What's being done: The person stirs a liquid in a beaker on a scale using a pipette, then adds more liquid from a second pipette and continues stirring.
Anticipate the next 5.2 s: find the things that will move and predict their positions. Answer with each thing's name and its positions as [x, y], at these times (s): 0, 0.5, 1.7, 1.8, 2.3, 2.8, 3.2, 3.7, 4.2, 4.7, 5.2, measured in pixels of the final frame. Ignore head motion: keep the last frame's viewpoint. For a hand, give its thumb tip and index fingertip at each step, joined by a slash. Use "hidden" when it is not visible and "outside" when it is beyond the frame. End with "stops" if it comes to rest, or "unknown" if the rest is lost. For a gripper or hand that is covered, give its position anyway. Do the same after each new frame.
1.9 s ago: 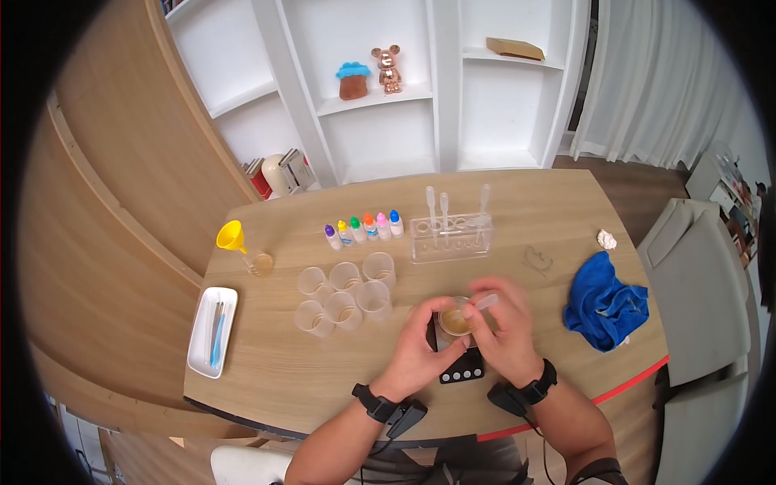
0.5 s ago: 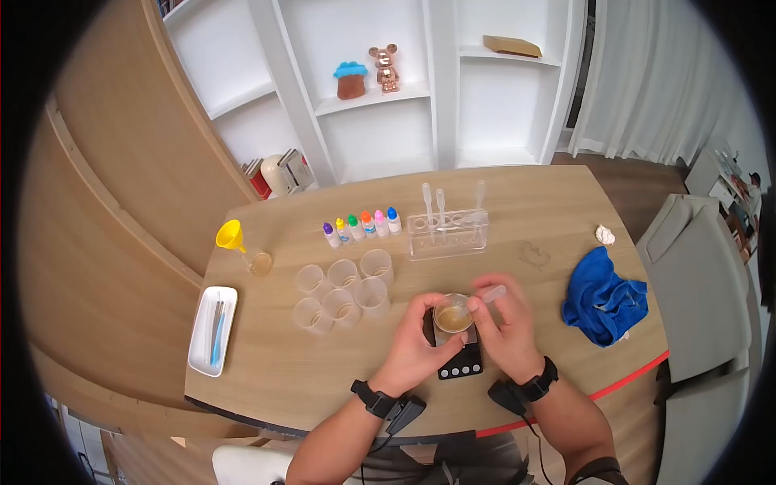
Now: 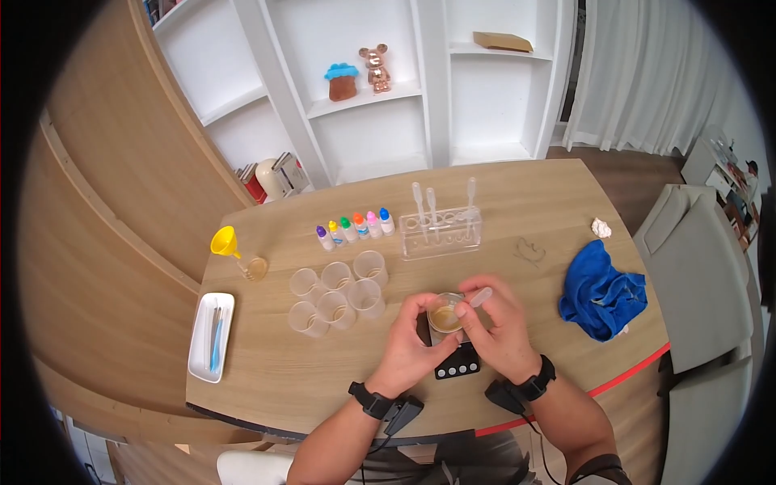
small clear beaker of amber liquid: [445, 314] [447, 315] [446, 314] [446, 314] [449, 314] [445, 307] [437, 301] [439, 300] [435, 301] [441, 302] [443, 303]
left hand: [459, 337]/[440, 300] [459, 336]/[441, 300] [452, 340]/[443, 295] [453, 339]/[443, 295] [458, 338]/[443, 296] [454, 332]/[437, 289] [447, 325]/[429, 282] [449, 325]/[435, 286] [454, 323]/[425, 280] [463, 321]/[439, 284] [457, 326]/[438, 286]
right hand: [457, 309]/[465, 305] [463, 303]/[470, 301] [458, 308]/[466, 306] [462, 305]/[470, 305] [463, 364]/[477, 272] [460, 376]/[460, 295] [460, 371]/[453, 292] [455, 313]/[457, 293] [459, 305]/[468, 298] [463, 304]/[472, 296] [466, 298]/[474, 294]

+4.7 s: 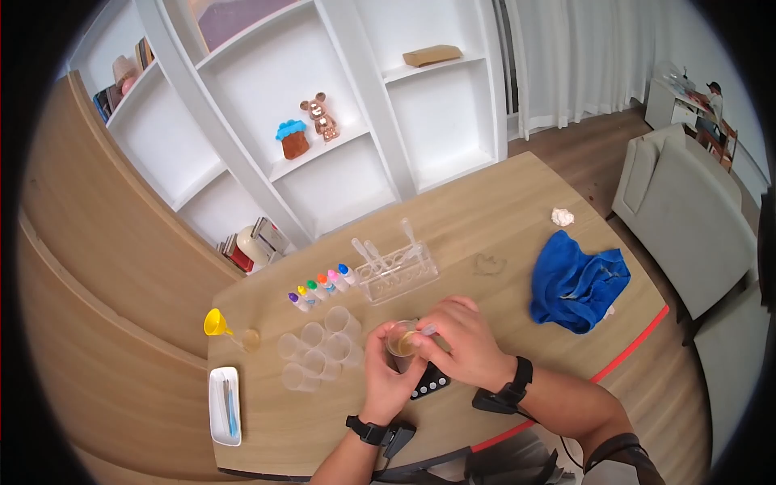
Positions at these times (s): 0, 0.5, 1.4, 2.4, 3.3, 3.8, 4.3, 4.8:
left hand: [428, 352]/[399, 323] [427, 356]/[400, 325] [433, 367]/[409, 331] stops

